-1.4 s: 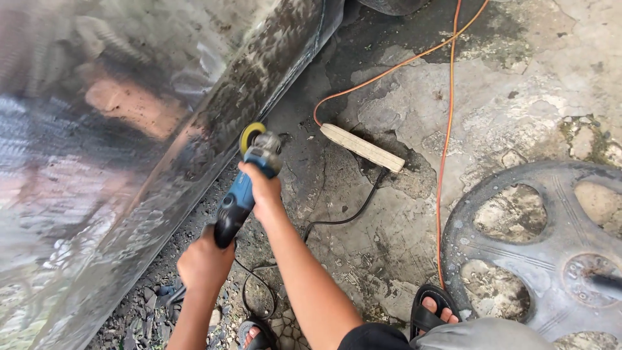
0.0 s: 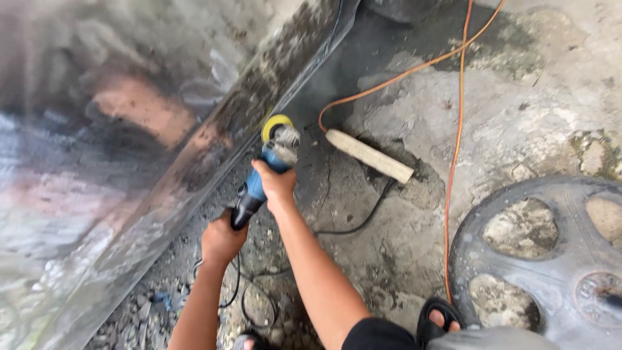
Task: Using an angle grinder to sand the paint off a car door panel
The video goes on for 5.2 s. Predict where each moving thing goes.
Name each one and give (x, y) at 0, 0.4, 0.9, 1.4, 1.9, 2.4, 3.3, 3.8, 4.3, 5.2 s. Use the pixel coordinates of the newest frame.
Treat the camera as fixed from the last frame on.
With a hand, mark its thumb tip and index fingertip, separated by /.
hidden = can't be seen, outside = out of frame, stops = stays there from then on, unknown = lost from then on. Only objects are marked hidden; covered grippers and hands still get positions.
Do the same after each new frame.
blue angle grinder with yellow disc: (265, 173) (259, 179) (263, 175) (269, 169) (272, 164) (269, 167) (269, 160) (275, 161) stops
left hand: (245, 223)/(236, 216) (241, 233)/(231, 227) (245, 228)/(235, 223) (250, 224)/(241, 219) (255, 220)/(245, 218) (250, 221)/(241, 216) (255, 219)/(241, 212) (258, 216)/(250, 211) (253, 221)/(245, 214) (254, 221)/(246, 215)
right hand: (252, 163)/(271, 162) (243, 170)/(261, 171) (247, 166)/(264, 168) (254, 159)/(275, 159) (260, 157)/(279, 156) (257, 158)/(275, 157) (259, 155)/(276, 153) (264, 150)/(280, 154) (265, 152)/(281, 157) (264, 151)/(288, 157)

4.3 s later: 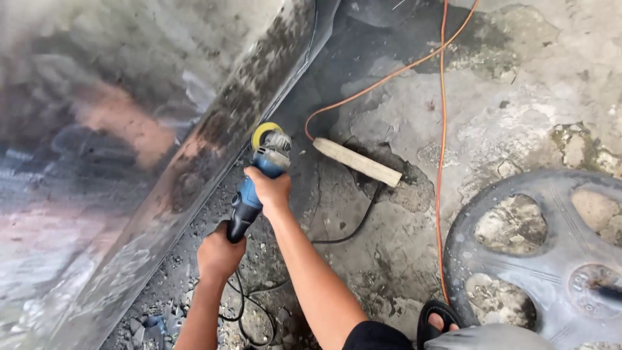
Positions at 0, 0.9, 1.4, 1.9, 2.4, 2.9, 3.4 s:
blue angle grinder with yellow disc: (258, 179) (257, 177) (258, 174) (273, 161) (264, 171) (257, 175) (269, 160)
left hand: (241, 239)/(233, 232) (242, 239)/(233, 233) (247, 235)/(236, 228) (262, 222)/(252, 217) (250, 233)/(241, 225) (242, 239)/(229, 232) (250, 223)/(236, 214)
right hand: (246, 169)/(263, 172) (245, 168)/(270, 172) (243, 165)/(265, 165) (254, 152)/(278, 152) (252, 160)/(264, 163) (240, 158)/(261, 164) (250, 139)/(272, 148)

